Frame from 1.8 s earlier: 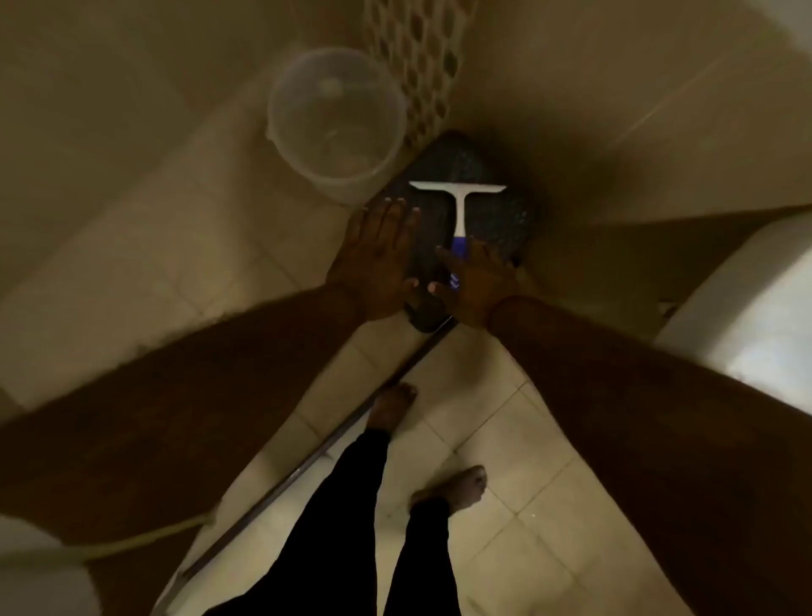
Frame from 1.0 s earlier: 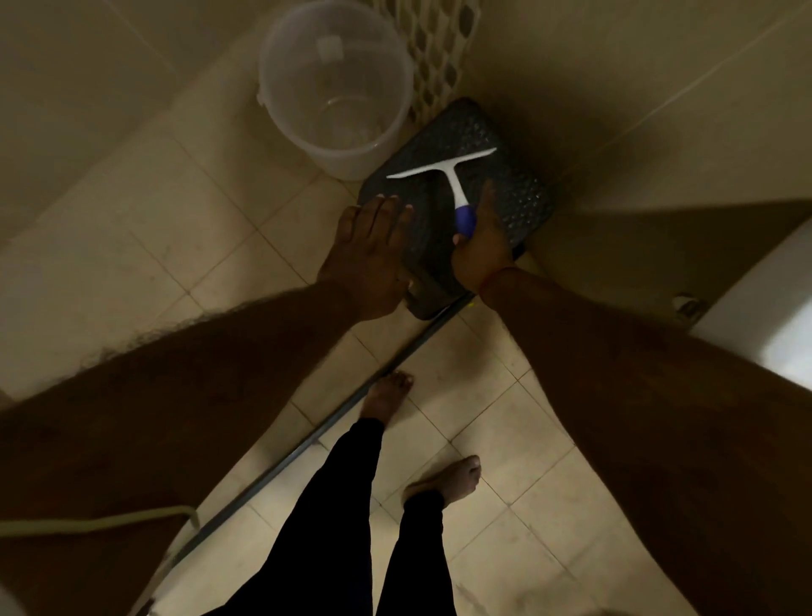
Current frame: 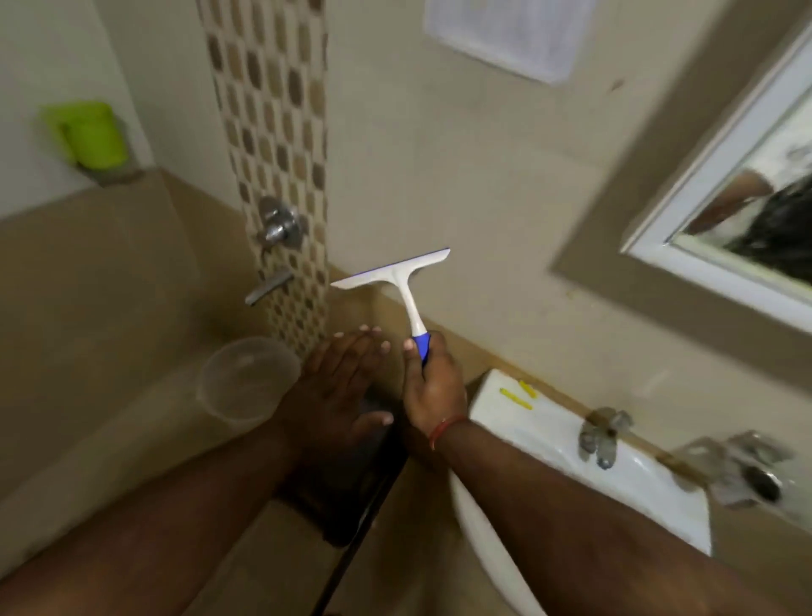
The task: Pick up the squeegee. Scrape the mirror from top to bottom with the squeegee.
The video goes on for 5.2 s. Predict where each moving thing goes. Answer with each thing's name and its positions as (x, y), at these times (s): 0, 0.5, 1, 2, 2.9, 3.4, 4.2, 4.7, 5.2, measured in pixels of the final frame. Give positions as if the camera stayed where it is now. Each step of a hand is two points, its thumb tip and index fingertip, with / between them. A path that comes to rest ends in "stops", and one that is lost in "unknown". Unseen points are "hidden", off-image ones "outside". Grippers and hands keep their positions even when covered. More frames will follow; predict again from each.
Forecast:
white squeegee with blue handle: (409, 297) (766, 46) hidden hidden outside outside outside outside (801, 308)
left hand: (393, 406)/(381, 337) (553, 283)/(564, 156) outside unknown
right hand: (411, 338)/(417, 350) (774, 159)/(728, 196) unknown

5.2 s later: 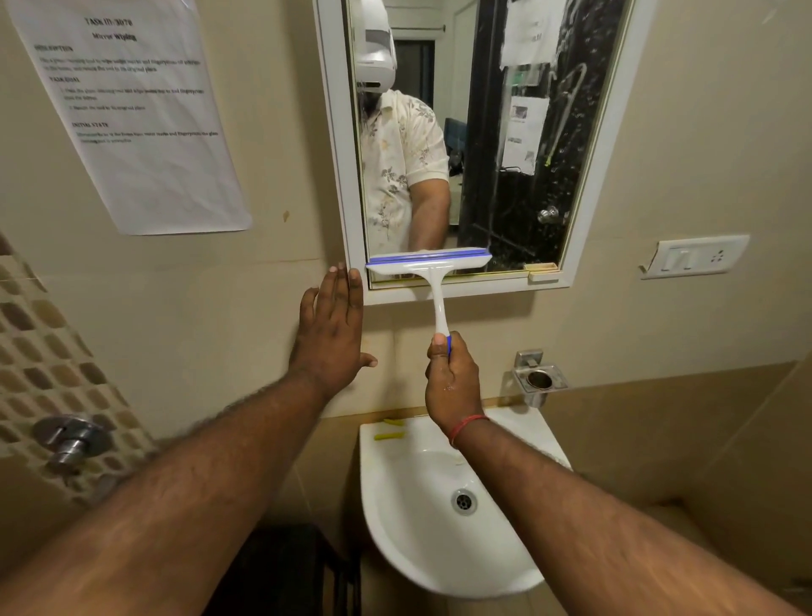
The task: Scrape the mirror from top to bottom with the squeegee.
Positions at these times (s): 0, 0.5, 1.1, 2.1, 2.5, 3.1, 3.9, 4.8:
white squeegee with blue handle: (438, 296) (437, 300) (440, 311) (555, 79) outside outside outside (589, 15)
left hand: (377, 362)/(346, 271) (378, 375)/(349, 285) (376, 375)/(348, 280) (395, 131)/outside (379, 96)/outside (371, 104)/outside (352, 96)/outside (361, 229)/(331, 45)
right hand: (440, 334)/(434, 358) (441, 337)/(433, 362) (443, 340)/(432, 367) (560, 102)/(522, 137) outside outside outside (598, 36)/(554, 79)

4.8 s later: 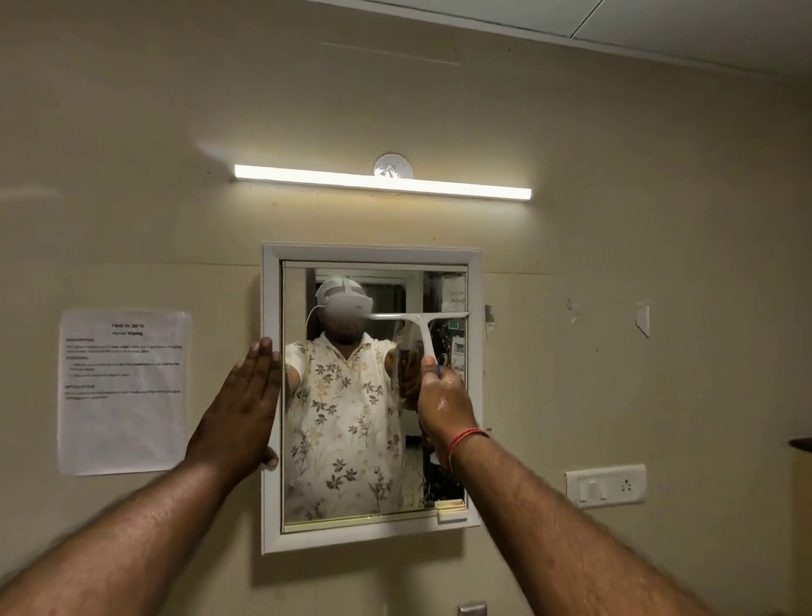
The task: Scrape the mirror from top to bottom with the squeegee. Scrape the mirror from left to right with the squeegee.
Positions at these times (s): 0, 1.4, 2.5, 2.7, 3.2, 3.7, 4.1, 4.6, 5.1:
white squeegee with blue handle: (426, 340) (424, 459) (423, 546) (423, 543) (424, 545) outside outside outside (366, 494)
left hand: (273, 477)/(265, 353) (283, 578)/(270, 451) outside/(269, 516) outside/(268, 524) outside/(266, 538) outside outside outside (268, 551)/(247, 449)
right hand: (431, 354)/(415, 371) (427, 485)/(412, 512) (427, 575)/outside (429, 568)/(418, 611) (431, 569)/(420, 612) outside outside outside (379, 527)/(389, 568)

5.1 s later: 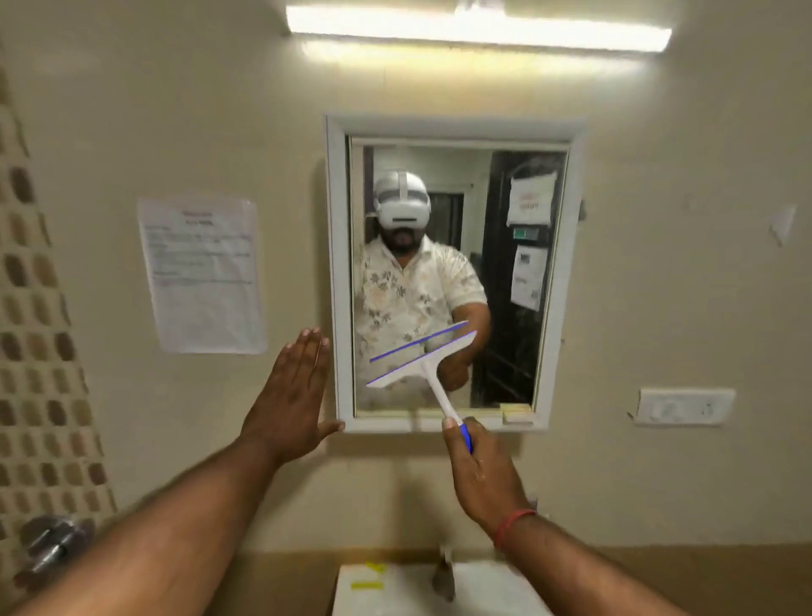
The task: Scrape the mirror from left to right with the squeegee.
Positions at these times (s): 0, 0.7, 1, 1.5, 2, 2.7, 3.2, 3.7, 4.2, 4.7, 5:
white squeegee with blue handle: (439, 389) (389, 217) (377, 211) (385, 202) (383, 202) (422, 207) (480, 210) (536, 217) (572, 218) (580, 218) (520, 251)
left hand: (344, 429)/(321, 339) (346, 277)/(325, 144) (341, 279)/(327, 145) (342, 278)/(329, 145) (339, 273)/(328, 152) (332, 269)/(327, 163) unknown
right hand: (452, 420)/(461, 456) (408, 218)/(412, 214) (400, 209)/(384, 188) (396, 209)/(360, 184) (405, 213)/(367, 186) (450, 217)/(420, 192) (516, 226)/(480, 195) (573, 225)/(547, 191) (611, 220)/(584, 194) (620, 216)/(594, 192) (560, 268)/(529, 229)

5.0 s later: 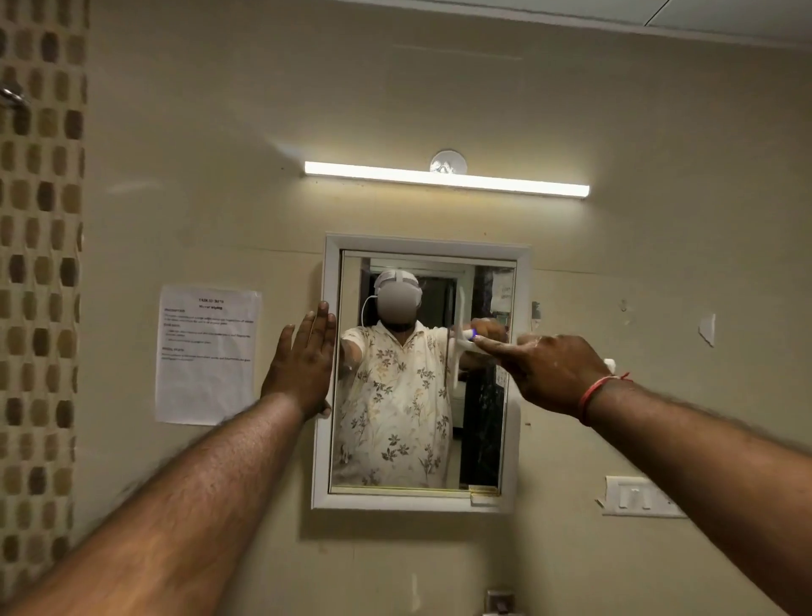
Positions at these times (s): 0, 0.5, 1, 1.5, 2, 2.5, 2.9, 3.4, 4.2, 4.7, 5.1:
white squeegee with blue handle: (473, 345) (361, 382) (353, 381) (381, 386) (432, 384) (496, 389) (508, 392) (475, 403) (354, 450) (360, 451) (388, 452)
left hand: (334, 409)/(323, 312) (331, 418)/(324, 323) (331, 423)/(322, 330) (330, 423)/(323, 333) (330, 426)/(323, 335) (330, 429)/(322, 339) (325, 442)/(322, 347) (326, 457)/(322, 360) (319, 488)/(318, 392) (320, 493)/(317, 399) (320, 491)/(317, 402)
right hand: (506, 361)/(479, 328) (385, 388)/(356, 362) (372, 389)/(346, 364) (405, 397)/(377, 370) (452, 411)/(431, 372) (523, 405)/(501, 375) (534, 404)/(513, 376) (504, 425)/(479, 390) (378, 463)/(352, 434) (381, 467)/(360, 435) (416, 471)/(391, 439)

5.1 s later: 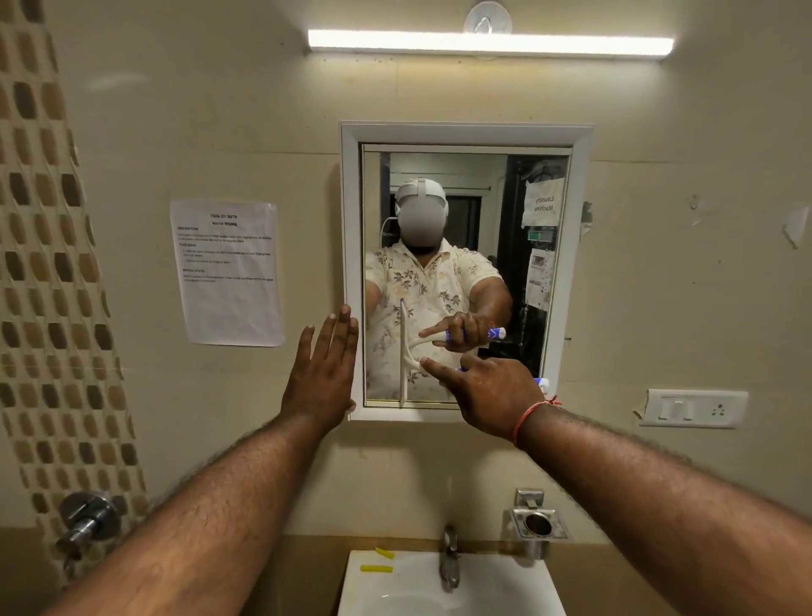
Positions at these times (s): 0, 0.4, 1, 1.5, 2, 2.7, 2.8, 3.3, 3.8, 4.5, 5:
white squeegee with blue handle: (424, 366) (485, 367) (544, 371) (547, 372) (486, 299) (435, 177) (433, 176) (423, 179) (418, 247) (413, 386) (416, 419)
left hand: (356, 404)/(346, 317) (354, 407)/(344, 320) (351, 409)/(344, 324) (354, 414)/(346, 324) (349, 339)/(341, 238) (363, 246)/(342, 118) (361, 246)/(343, 120) (361, 252)/(342, 129) (372, 319)/(340, 202) (365, 408)/(348, 309) (360, 431)/(346, 333)
right hand: (453, 384)/(426, 353) (522, 392)/(488, 356) (576, 386)/(548, 352) (573, 386)/(547, 356) (500, 319)/(488, 281) (433, 184)/(448, 153) (431, 184)/(444, 153) (422, 195)/(433, 161) (415, 274)/(427, 236) (411, 420)/(416, 378) (416, 452)/(422, 407)

